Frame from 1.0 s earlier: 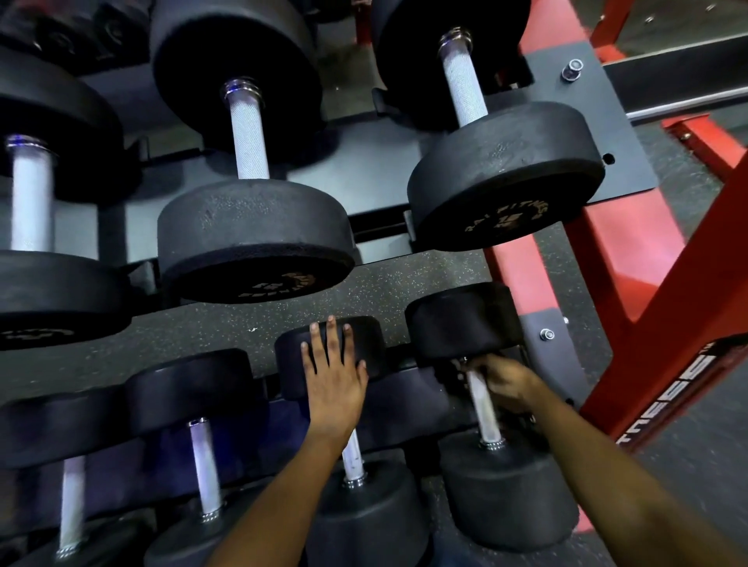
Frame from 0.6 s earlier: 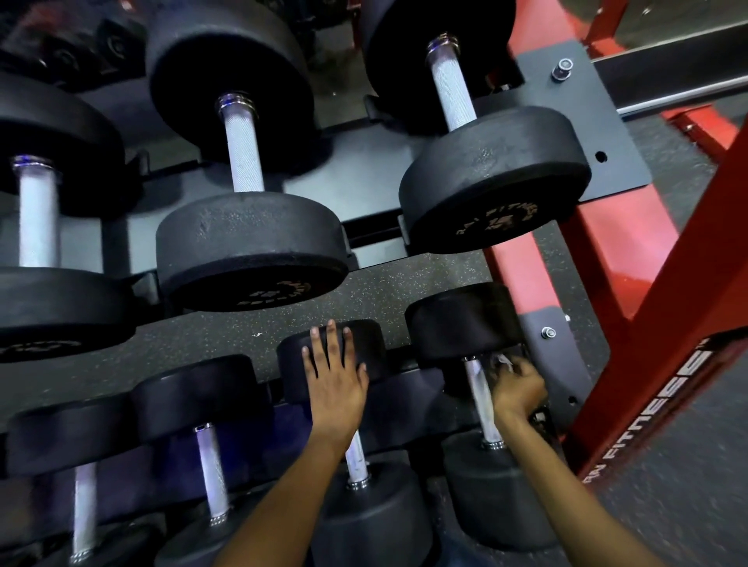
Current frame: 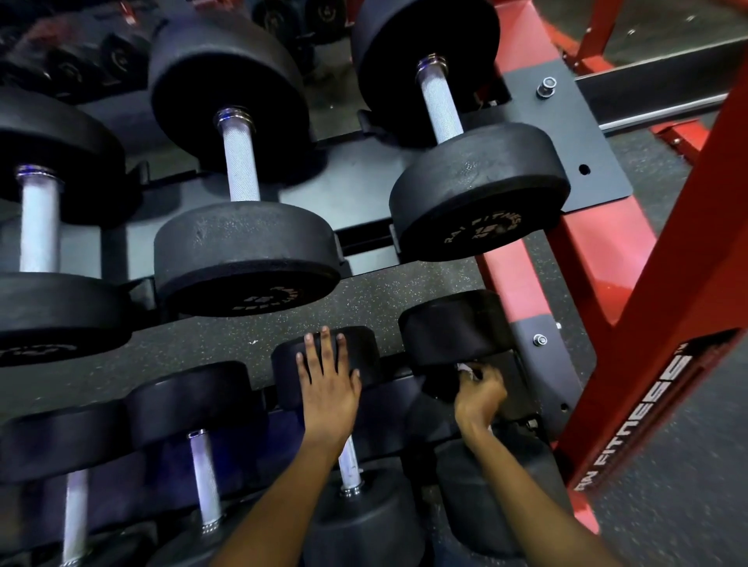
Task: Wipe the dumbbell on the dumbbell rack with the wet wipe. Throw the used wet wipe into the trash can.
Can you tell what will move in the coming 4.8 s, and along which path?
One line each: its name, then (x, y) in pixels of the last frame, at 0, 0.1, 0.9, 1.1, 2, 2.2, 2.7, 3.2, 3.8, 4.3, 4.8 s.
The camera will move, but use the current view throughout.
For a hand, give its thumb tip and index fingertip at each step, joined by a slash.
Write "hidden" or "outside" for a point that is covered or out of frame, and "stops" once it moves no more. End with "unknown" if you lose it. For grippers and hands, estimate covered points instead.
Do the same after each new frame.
white wet wipe: (465, 371) (497, 372) hidden hidden hidden (496, 427) (431, 400) (467, 445) (522, 552) hidden hidden
left hand: (351, 369)/(334, 340) (352, 370)/(334, 341) (351, 370)/(335, 340) (351, 369)/(334, 340) (351, 373)/(339, 342) (354, 377)/(346, 348) (358, 379)/(363, 355) (399, 422)/(405, 413) (381, 517)/(404, 490) unknown
right hand: (470, 371)/(473, 369) (493, 375)/(496, 374) (449, 386)/(452, 376) (453, 384)/(458, 376) (502, 432)/(500, 427) (506, 432)/(495, 429) (440, 411)/(433, 387) (476, 450)/(465, 434) outside/(529, 551) unknown

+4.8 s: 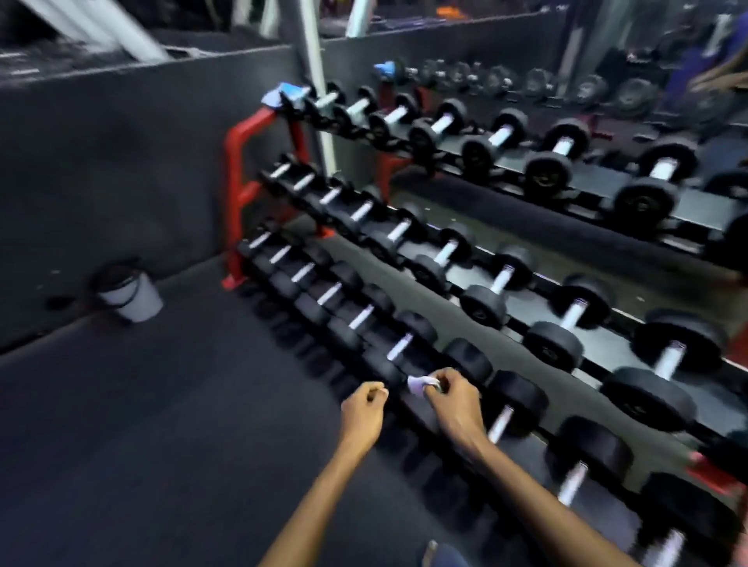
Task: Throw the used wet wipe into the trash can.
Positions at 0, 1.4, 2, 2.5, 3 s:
white wet wipe: (421, 385) (13, 233) outside (7, 193) (18, 202)
left hand: (379, 388)/(381, 382) (7, 251)/(15, 252) outside outside outside
right hand: (428, 384)/(425, 387) (15, 231)/(17, 233) (4, 198)/(1, 198) (8, 192)/(9, 192) (18, 201)/(21, 203)

